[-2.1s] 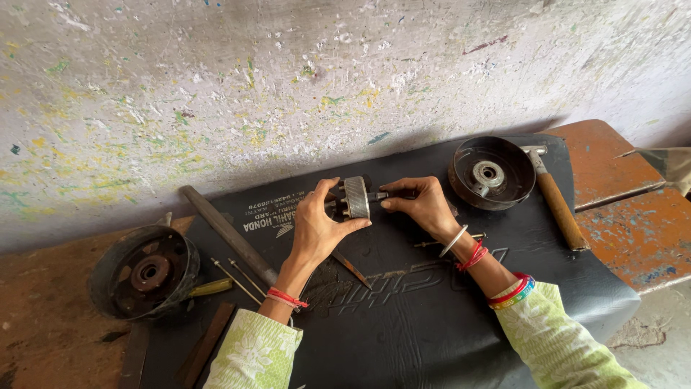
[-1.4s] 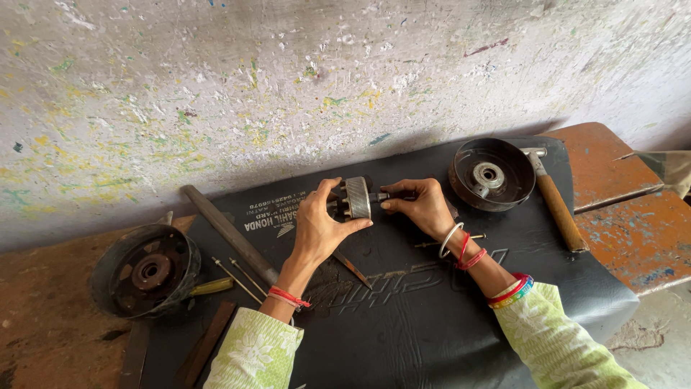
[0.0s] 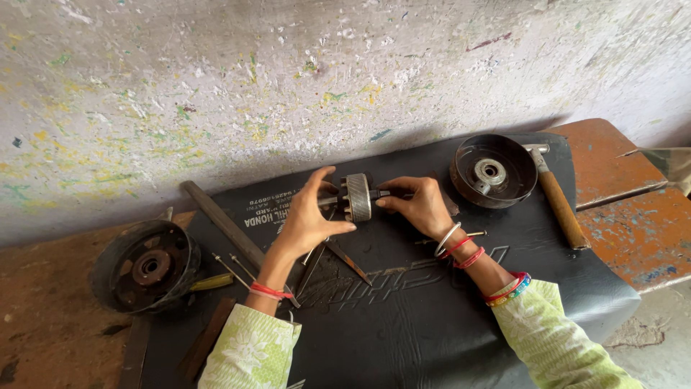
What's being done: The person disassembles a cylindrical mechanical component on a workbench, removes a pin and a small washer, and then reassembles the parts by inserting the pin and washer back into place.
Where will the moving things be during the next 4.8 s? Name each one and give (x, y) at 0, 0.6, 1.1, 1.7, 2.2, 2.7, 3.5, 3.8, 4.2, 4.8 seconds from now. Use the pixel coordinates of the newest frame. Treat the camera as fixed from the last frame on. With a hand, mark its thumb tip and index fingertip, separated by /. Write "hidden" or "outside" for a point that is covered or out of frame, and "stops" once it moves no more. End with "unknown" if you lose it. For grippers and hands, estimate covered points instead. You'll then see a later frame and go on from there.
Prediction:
cylindrical metal motor rotor with shaft: (357, 198) (357, 196) (359, 195) (362, 187) (370, 186) (360, 195) (379, 195) (378, 192) (349, 187) (344, 187)
left hand: (352, 227)/(334, 170) (330, 203)/(330, 194) (332, 200)/(329, 195) (322, 179)/(323, 177) (328, 176)/(340, 164) (329, 172)/(337, 160) (376, 181)/(379, 167) (362, 179)/(374, 161) (314, 169)/(343, 165) (326, 170)/(338, 167)
right hand: (382, 202)/(382, 187) (388, 191)/(386, 182) (385, 198)/(382, 185) (391, 179)/(387, 204) (389, 191)/(390, 205) (378, 204)/(387, 219) (385, 191)/(374, 206) (386, 196)/(375, 205) (377, 183)/(379, 174) (352, 210)/(347, 197)

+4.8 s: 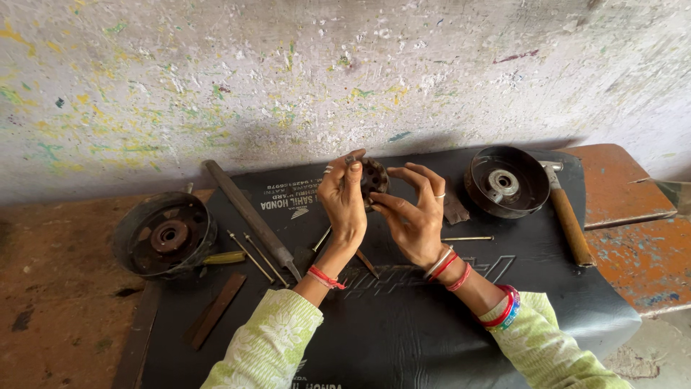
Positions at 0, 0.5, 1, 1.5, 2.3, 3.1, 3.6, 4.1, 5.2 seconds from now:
cylindrical metal motor rotor with shaft: (370, 182) (366, 189) (362, 187) (387, 180) (392, 181) (374, 180) (386, 190) (397, 199) (397, 199)
left hand: (355, 163)/(365, 161) (323, 158)/(359, 171) (311, 166)/(356, 167) (347, 163)/(372, 170) (392, 193)/(389, 163) (394, 199)/(362, 154) (403, 215)/(376, 161) (411, 225)/(388, 168) (408, 227)/(389, 172)
right hand: (376, 205)/(374, 192) (412, 176)/(425, 164) (393, 197)/(407, 160) (392, 193)/(398, 160) (428, 168)/(379, 180) (414, 179)/(406, 164) (404, 189)/(421, 148) (422, 182)/(421, 164) (414, 206)/(411, 182)

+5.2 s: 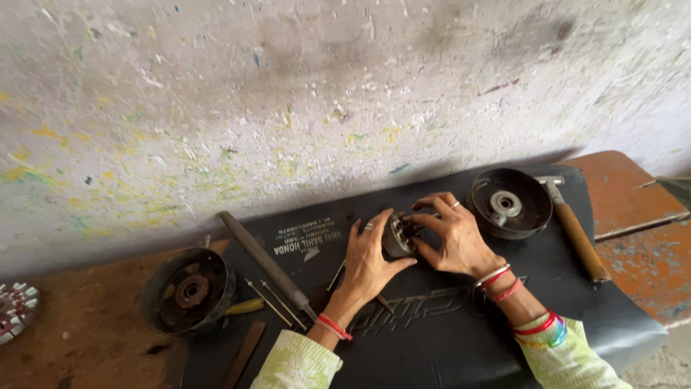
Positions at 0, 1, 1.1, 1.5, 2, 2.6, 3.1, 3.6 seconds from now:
cylindrical metal motor rotor with shaft: (399, 234) (399, 234) (399, 235) (400, 236) (438, 204) (518, 179) (509, 189) (494, 193)
left hand: (413, 261)/(389, 209) (412, 264)/(384, 208) (412, 263)/(385, 210) (411, 264)/(385, 208) (412, 259)/(386, 204) (400, 248)/(381, 206) stops
right hand: (415, 240)/(410, 218) (421, 220)/(420, 215) (423, 220)/(421, 214) (422, 231)/(416, 217) (470, 210)/(461, 195) (550, 181)/(552, 180) (538, 184)/(544, 181) (534, 189)/(539, 182)

